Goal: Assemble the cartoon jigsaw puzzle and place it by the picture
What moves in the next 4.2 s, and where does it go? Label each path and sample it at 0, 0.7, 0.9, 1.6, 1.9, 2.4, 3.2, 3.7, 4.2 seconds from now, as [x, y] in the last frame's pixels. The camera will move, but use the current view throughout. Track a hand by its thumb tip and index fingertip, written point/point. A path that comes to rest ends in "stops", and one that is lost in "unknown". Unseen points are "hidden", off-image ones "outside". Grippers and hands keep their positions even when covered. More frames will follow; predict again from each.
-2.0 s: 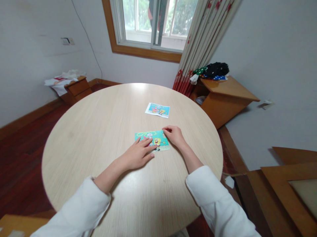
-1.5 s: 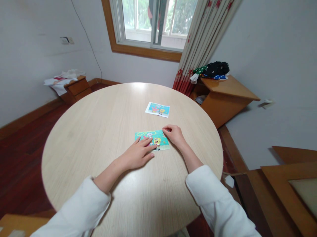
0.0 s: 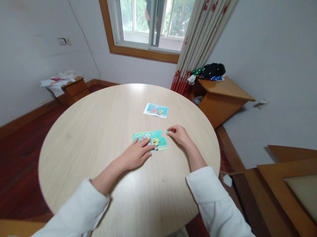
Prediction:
turquoise jigsaw corner piece: [168, 132] [168, 132] [168, 132] [166, 133] [166, 132] [166, 133] [165, 132] [163, 133] [161, 133]

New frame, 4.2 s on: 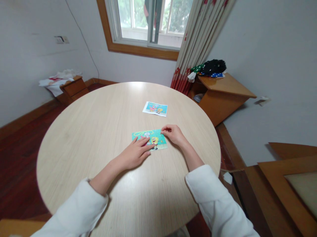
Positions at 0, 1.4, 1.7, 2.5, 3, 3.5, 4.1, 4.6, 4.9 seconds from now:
white-bordered cartoon reference picture: [156, 109] [156, 109] [156, 109] [156, 109] [156, 109] [156, 109] [152, 108] [139, 117] [137, 112]
left hand: [150, 152]/[156, 146] [150, 151]/[155, 146] [150, 151]/[155, 146] [147, 146]/[152, 143] [126, 128]/[127, 132] [129, 131]/[131, 133] [127, 131]/[130, 131] [127, 131]/[131, 131] [142, 152]/[140, 140]
right hand: [161, 132]/[161, 132] [161, 132]/[163, 131] [161, 134]/[163, 131] [162, 131]/[162, 131] [145, 139]/[150, 128] [144, 138]/[150, 127] [153, 116]/[155, 112] [148, 129]/[146, 122] [153, 144]/[155, 131]

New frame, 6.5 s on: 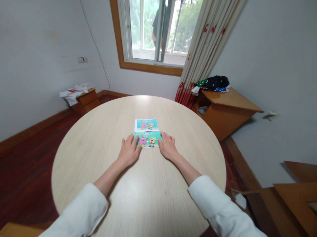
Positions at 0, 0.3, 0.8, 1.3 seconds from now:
right hand: [159, 140]/[159, 133] [160, 139]/[158, 134] [159, 141]/[157, 135] [155, 150]/[158, 140]

